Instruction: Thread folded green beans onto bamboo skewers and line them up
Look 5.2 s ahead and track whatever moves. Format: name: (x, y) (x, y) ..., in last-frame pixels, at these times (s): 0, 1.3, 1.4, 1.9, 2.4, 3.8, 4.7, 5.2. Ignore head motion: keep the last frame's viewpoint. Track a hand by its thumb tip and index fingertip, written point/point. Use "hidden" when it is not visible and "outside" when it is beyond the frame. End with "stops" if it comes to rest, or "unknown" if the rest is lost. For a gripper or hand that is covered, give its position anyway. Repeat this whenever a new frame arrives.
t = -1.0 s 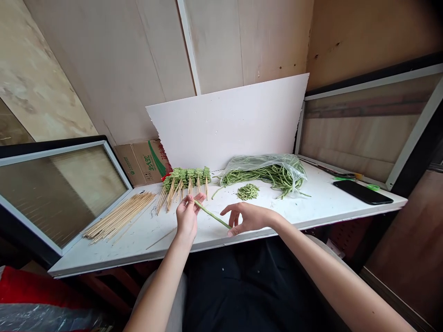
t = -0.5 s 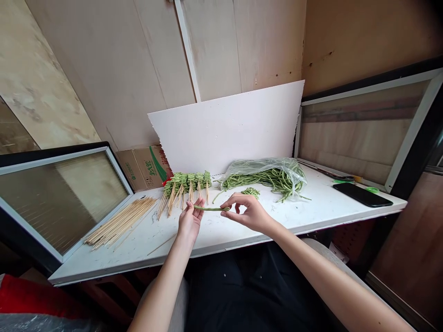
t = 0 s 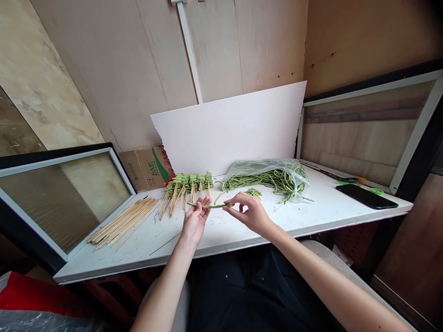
long green bean: (210, 207) (218, 215) (219, 217) (222, 224) (227, 229) (220, 216) (224, 218) (226, 221)
left hand: (201, 201)/(202, 199) (227, 215)/(228, 214) (227, 215)/(230, 214) (226, 224)/(237, 224) (236, 226)/(242, 232) (227, 215)/(224, 211) (220, 217)/(227, 220) (222, 220)/(230, 223)
right hand: (224, 208)/(224, 205) (228, 216)/(226, 212) (228, 215)/(228, 214) (232, 218)/(233, 222) (237, 225)/(238, 227) (228, 212)/(226, 212) (231, 213)/(228, 218) (227, 218)/(228, 220)

